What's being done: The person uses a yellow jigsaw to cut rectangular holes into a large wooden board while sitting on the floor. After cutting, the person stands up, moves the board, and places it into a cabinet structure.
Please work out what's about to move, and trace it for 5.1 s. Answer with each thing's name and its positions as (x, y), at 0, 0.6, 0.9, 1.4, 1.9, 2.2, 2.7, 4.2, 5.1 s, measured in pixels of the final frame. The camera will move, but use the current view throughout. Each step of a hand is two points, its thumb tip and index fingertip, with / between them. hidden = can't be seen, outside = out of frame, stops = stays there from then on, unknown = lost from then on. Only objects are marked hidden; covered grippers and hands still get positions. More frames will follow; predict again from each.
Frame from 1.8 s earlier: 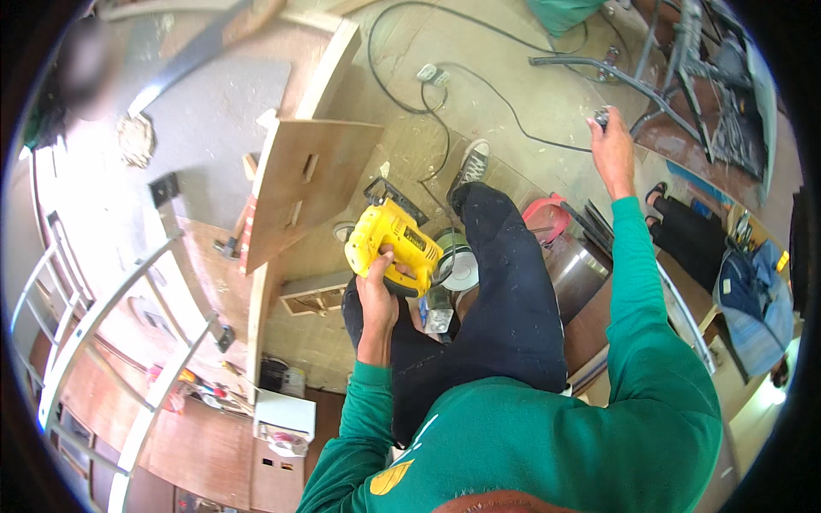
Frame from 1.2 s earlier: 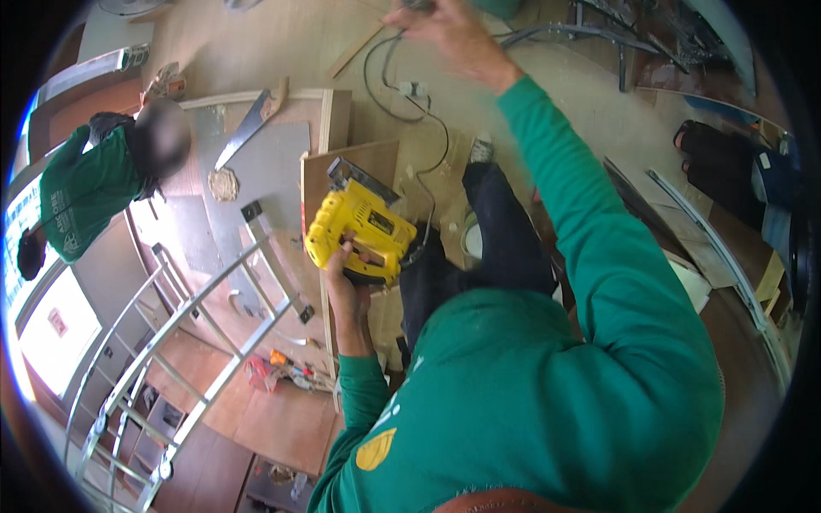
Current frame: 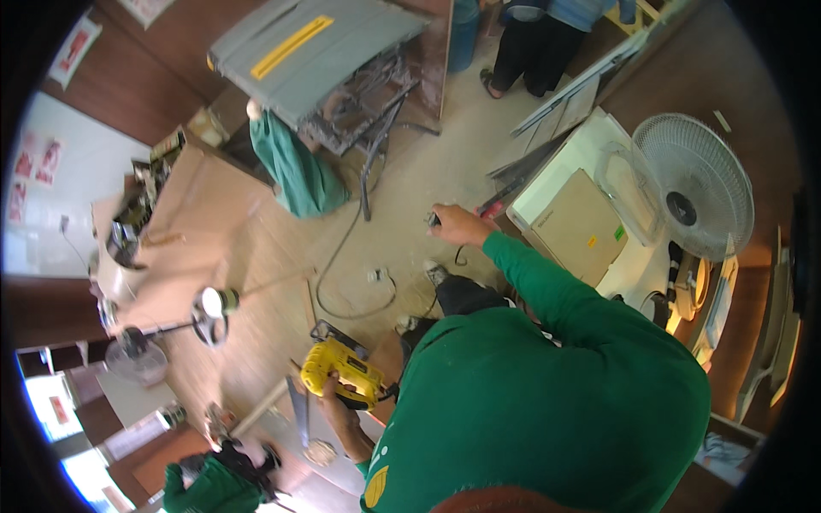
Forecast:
yellow jigsaw: (340, 368) (376, 210) (398, 156) (424, 108) (427, 82) (428, 70) (412, 87) (397, 110) (410, 97)
black power cord with plug: (434, 221) (479, 173) (503, 158) (474, 111) (458, 97) (456, 62) (432, 62) (408, 98) (419, 86)
left hand: (333, 375)/(329, 369) (377, 218)/(373, 217) (402, 158)/(399, 158) (433, 111)/(432, 112) (434, 92)/(435, 92) (432, 75)/(431, 79) (419, 97)/(418, 97) (401, 118)/(399, 119) (411, 106)/(410, 105)
right hand: (430, 233)/(437, 217) (467, 179)/(474, 179) (492, 160)/(500, 162) (459, 107)/(467, 114) (438, 91)/(450, 102) (439, 55)/(450, 65) (421, 63)/(438, 66) (507, 103)/(510, 104) (495, 115)/(495, 114)

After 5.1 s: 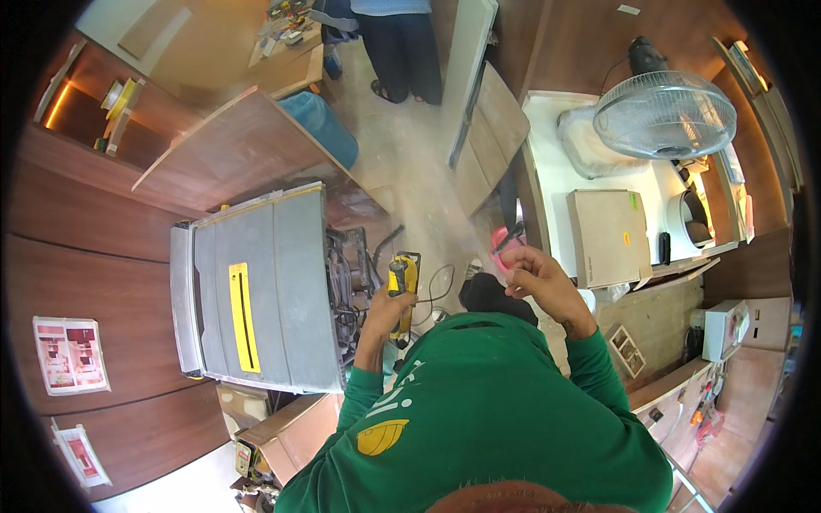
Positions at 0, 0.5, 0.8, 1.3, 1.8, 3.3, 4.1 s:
yellow jigsaw: (403, 290) (447, 18) outside outside outside (249, 23) (209, 37)
black power cord with plug: (398, 272) (396, 206) (382, 155) (357, 109) (343, 81) (218, 20) outside
left hand: (414, 298)/(411, 296) (414, 232)/(412, 229) (404, 175)/(401, 174) (379, 121)/(378, 122) (356, 89)/(351, 92) outside/(250, 3) (213, 18)/(208, 25)
right hand: (513, 274)/(505, 262) (502, 200)/(492, 195) (511, 137)/(501, 134) (472, 104)/(466, 104) (406, 28)/(405, 34) (319, 31)/(311, 32) outside

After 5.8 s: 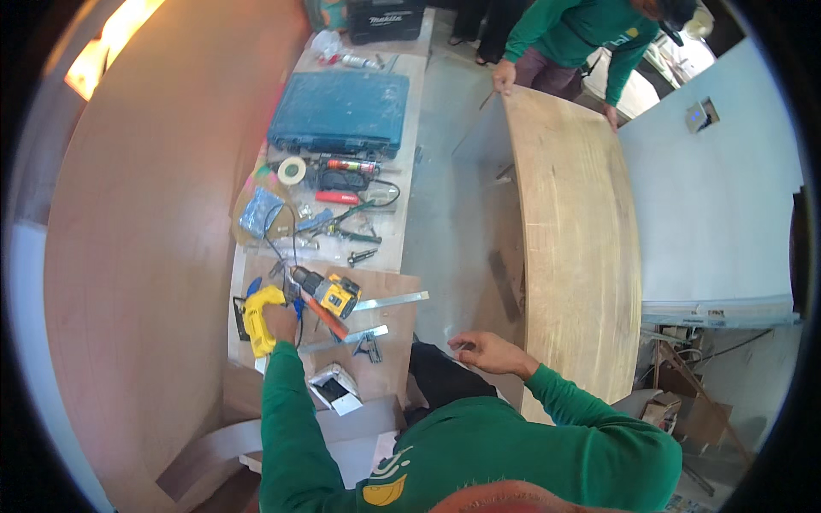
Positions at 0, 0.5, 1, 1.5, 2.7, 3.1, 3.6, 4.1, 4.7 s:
yellow jigsaw: (263, 318) (283, 428) outside hidden hidden hidden hidden hidden hidden
black power cord with plug: (290, 285) (299, 307) hidden hidden hidden hidden hidden hidden hidden
left hand: (286, 304)/(273, 306) (295, 320)/(272, 310) (380, 484)/(374, 478) (451, 506)/(452, 503) outside outside outside outside outside
right hand: (457, 356)/(453, 344) (447, 403)/(443, 382) unknown

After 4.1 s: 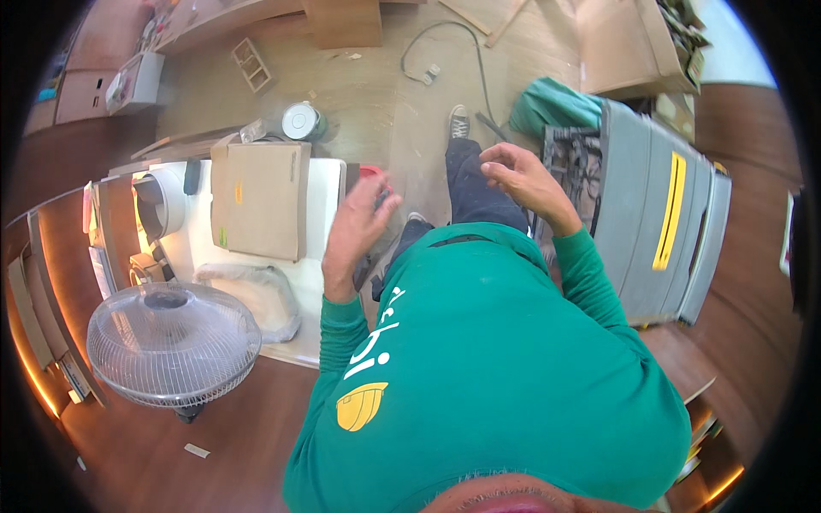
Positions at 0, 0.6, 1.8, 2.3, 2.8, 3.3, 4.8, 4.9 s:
wooden board with two rectangular holes: (344, 23) (344, 23) (344, 23) (358, 22) (276, 11) (221, 15) (165, 46) (172, 48)
left hand: (397, 203)/(385, 179) (384, 70)/(364, 67) (353, 144)/(358, 155) (341, 138)/(351, 145) (241, 11)/(234, 30) (186, 13)/(168, 33) (104, 84)/(116, 80) (107, 84)/(119, 81)
right hand: (486, 168)/(484, 163) outside outside outside outside outside outside outside

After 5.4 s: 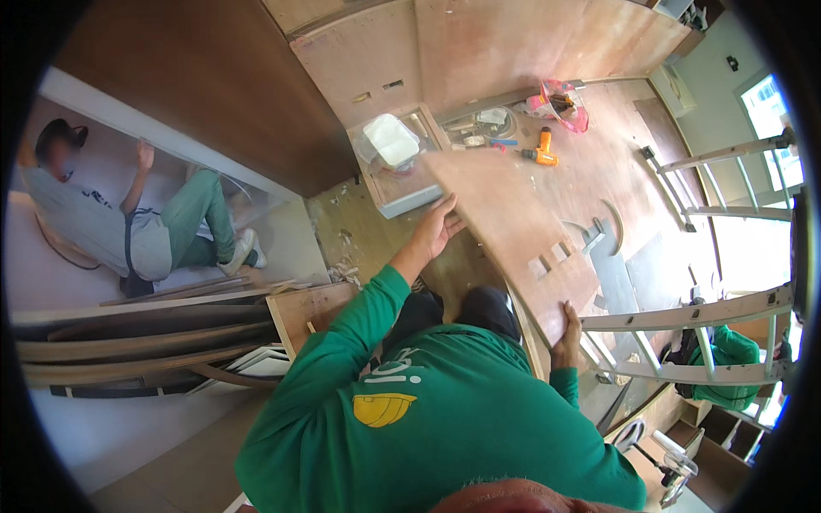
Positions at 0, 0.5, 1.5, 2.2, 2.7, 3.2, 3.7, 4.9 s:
wooden board with two rectangular holes: (516, 233) (553, 195) (552, 188) (548, 129) (526, 91) (496, 79) (519, 117) (500, 183)
left hand: (452, 198)/(457, 197) (318, 95)/(312, 96) (504, 149)/(501, 177) (517, 137)/(524, 130) (458, 95)/(471, 83) (439, 55)/(435, 55) (473, 49)/(474, 59) (445, 129)/(457, 119)
right hand: (568, 303)/(562, 298) (563, 232)/(557, 227) (560, 220)/(554, 218) (550, 240)/(546, 244) (660, 103)/(680, 111) (601, 60)/(610, 84) (615, 103)/(617, 124) (536, 232)/(533, 214)

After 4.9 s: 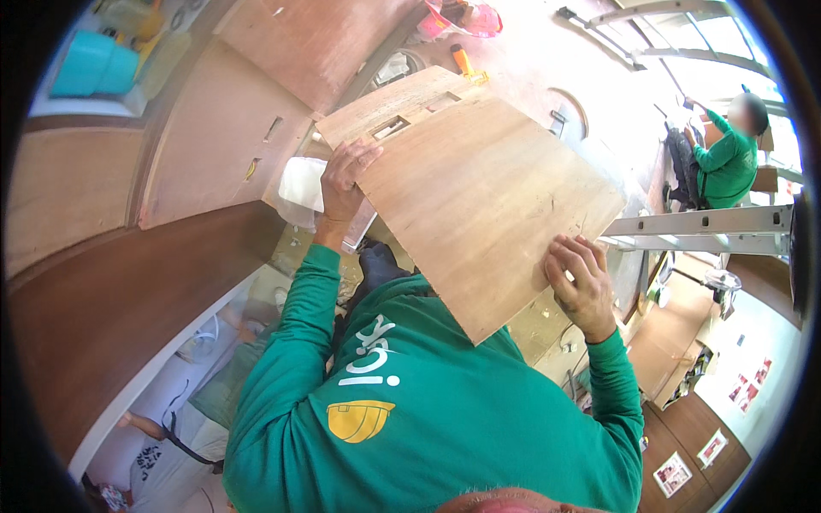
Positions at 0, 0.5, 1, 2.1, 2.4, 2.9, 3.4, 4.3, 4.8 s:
wooden board with two rectangular holes: (475, 199) (449, 177) (410, 172) (266, 176) (247, 188) (249, 182) (212, 172) (206, 181) (223, 142)
left hand: (374, 167)/(380, 148) (347, 158)/(344, 124) (275, 171)/(274, 157) (280, 225)/(282, 234) (278, 230)/(279, 235) (270, 227)/(263, 218) (258, 201)/(253, 204) (203, 264)/(209, 266) (156, 256)/(174, 252)
right hand: (553, 272)/(546, 263) (540, 220)/(522, 193) (526, 196)/(484, 164) (322, 154)/(276, 152) (275, 175)/(255, 178) (243, 213)/(240, 210) (204, 150)/(183, 148) (180, 154)/(173, 153) (173, 163)/(157, 149)

